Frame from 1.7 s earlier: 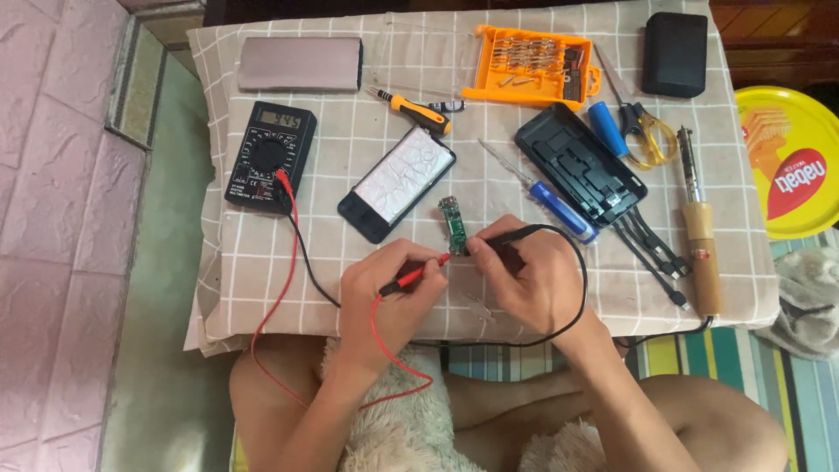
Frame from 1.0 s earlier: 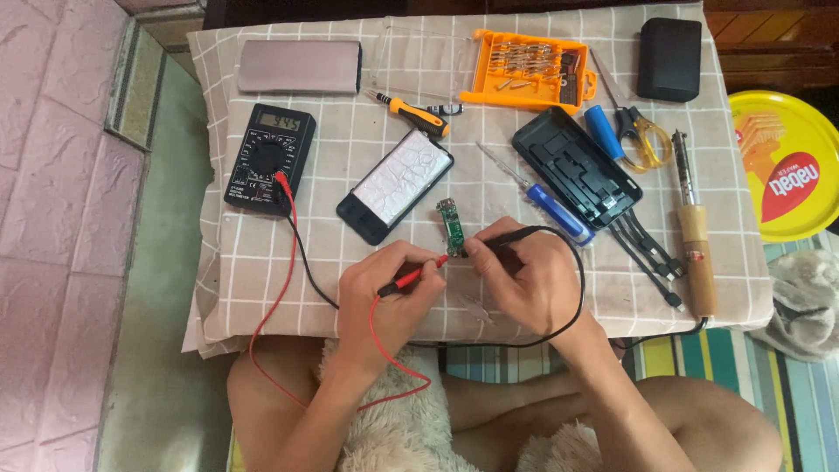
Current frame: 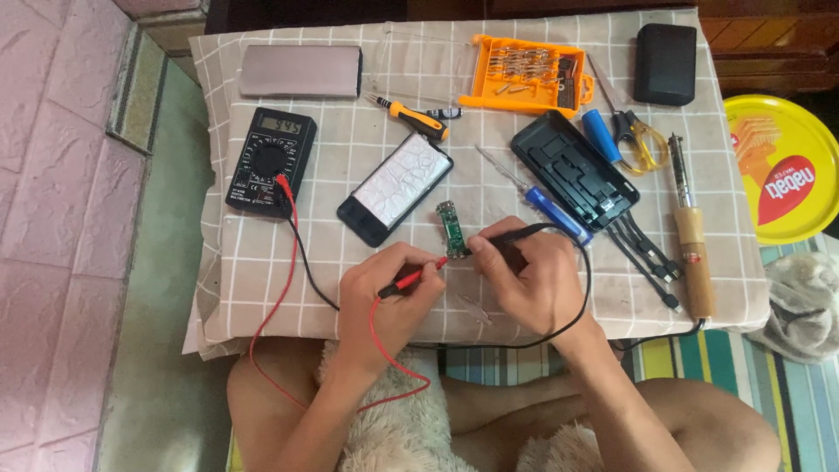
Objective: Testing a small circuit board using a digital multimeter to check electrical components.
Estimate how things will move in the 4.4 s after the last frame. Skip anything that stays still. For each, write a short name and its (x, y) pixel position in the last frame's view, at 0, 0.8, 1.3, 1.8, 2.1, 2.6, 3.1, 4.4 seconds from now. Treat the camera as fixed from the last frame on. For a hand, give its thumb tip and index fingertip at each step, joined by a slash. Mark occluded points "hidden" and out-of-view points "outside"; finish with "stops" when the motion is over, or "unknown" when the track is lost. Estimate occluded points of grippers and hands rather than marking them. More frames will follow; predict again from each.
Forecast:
small green circuit board: (451, 229) (467, 250) (461, 249) stops

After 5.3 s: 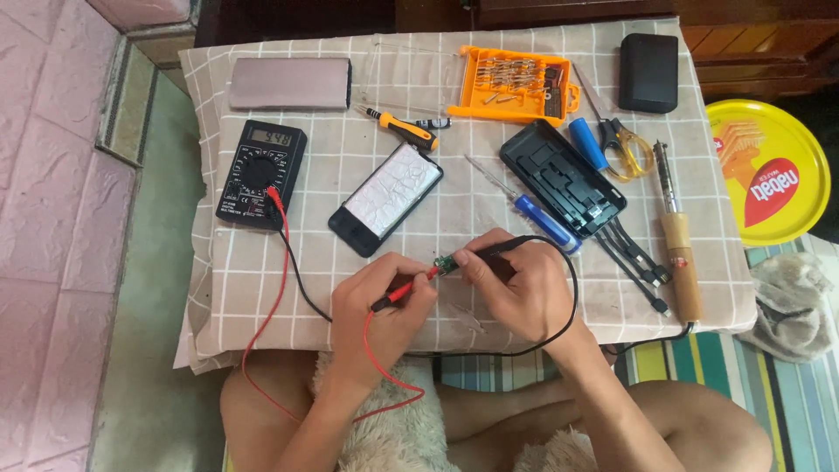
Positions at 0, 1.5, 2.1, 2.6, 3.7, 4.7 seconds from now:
right hand: (456, 255)/(468, 282) (459, 253)/(478, 295) (459, 253)/(470, 287) (458, 256)/(460, 271) (459, 255)/(461, 263) (458, 254)/(465, 280)

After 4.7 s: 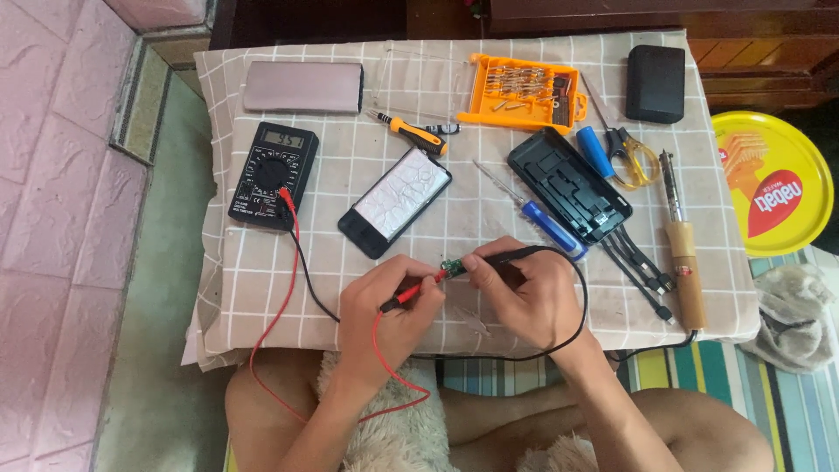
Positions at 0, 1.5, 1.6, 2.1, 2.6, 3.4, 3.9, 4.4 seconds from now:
left hand: (431, 274)/(438, 280) (433, 275)/(438, 280) (435, 275)/(440, 279) (431, 274)/(438, 278) (433, 272)/(441, 276) (439, 304)/(444, 293) (443, 298)/(446, 288) (444, 298)/(450, 290)
right hand: (467, 258)/(472, 283) (466, 262)/(464, 273) (466, 263)/(464, 272) (466, 268)/(463, 272) (464, 261)/(464, 268) (478, 278)/(477, 277) stops

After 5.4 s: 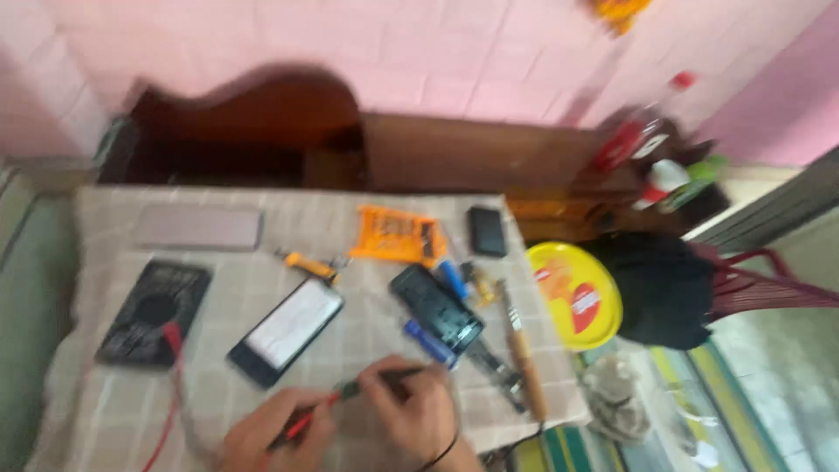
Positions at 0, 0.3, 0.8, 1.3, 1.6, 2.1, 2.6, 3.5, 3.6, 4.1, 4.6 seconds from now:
small green circuit board: (349, 389) (344, 391) (345, 390) (354, 392) (354, 393) (352, 392) (357, 390) (356, 389) (353, 391) (357, 391) (368, 391)
red multimeter probe: (300, 423) (290, 435) (297, 429) (295, 432) (306, 434) (316, 432) (322, 427) (320, 422) (318, 424) (325, 429) (317, 408)
black multimeter probe: (396, 375) (404, 370) (400, 374) (422, 366) (420, 370) (414, 374) (410, 371) (414, 365) (414, 365) (404, 370) (419, 360)
left hand: (321, 419)/(327, 407) (313, 425)/(317, 414) (320, 419)/(321, 411) (316, 418)/(322, 403) (328, 425)/(332, 408) (336, 423)/(343, 405) (346, 423)/(346, 394) (342, 419)/(345, 404) (342, 419)/(347, 404) (346, 425)/(352, 405) (337, 411)/(345, 387)
right hand: (370, 388)/(368, 389) (371, 379)/(367, 385) (368, 381)/(368, 393) (400, 371)/(394, 375) (391, 374)/(387, 388) (385, 376)/(381, 384) (381, 376)/(380, 383) (386, 369)/(385, 377) (385, 374)/(383, 378) (383, 378)/(388, 372) (396, 371)/(396, 371)

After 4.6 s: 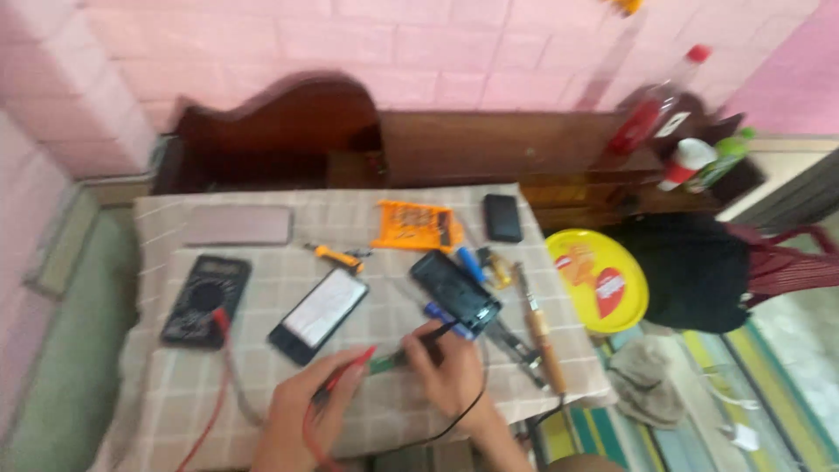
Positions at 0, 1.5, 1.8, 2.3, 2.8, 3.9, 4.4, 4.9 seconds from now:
small green circuit board: (385, 363) (371, 369) (370, 367) (357, 357) (364, 350) stops
red multimeter probe: (341, 376) (333, 384) (332, 389) (331, 377) (347, 395) (335, 374) stops
black multimeter probe: (431, 336) (414, 341) (420, 341) (416, 336) (405, 322) (413, 331) stops
left hand: (359, 379)/(365, 359) (353, 376)/(354, 386) (355, 378)/(354, 385) (348, 368)/(354, 369) (365, 386)/(374, 380) (356, 370)/(355, 361) stops
right hand: (410, 345)/(410, 346) (394, 342)/(394, 349) (397, 339)/(396, 349) (389, 343)/(389, 344) (382, 323)/(372, 323) (392, 336)/(389, 337) stops

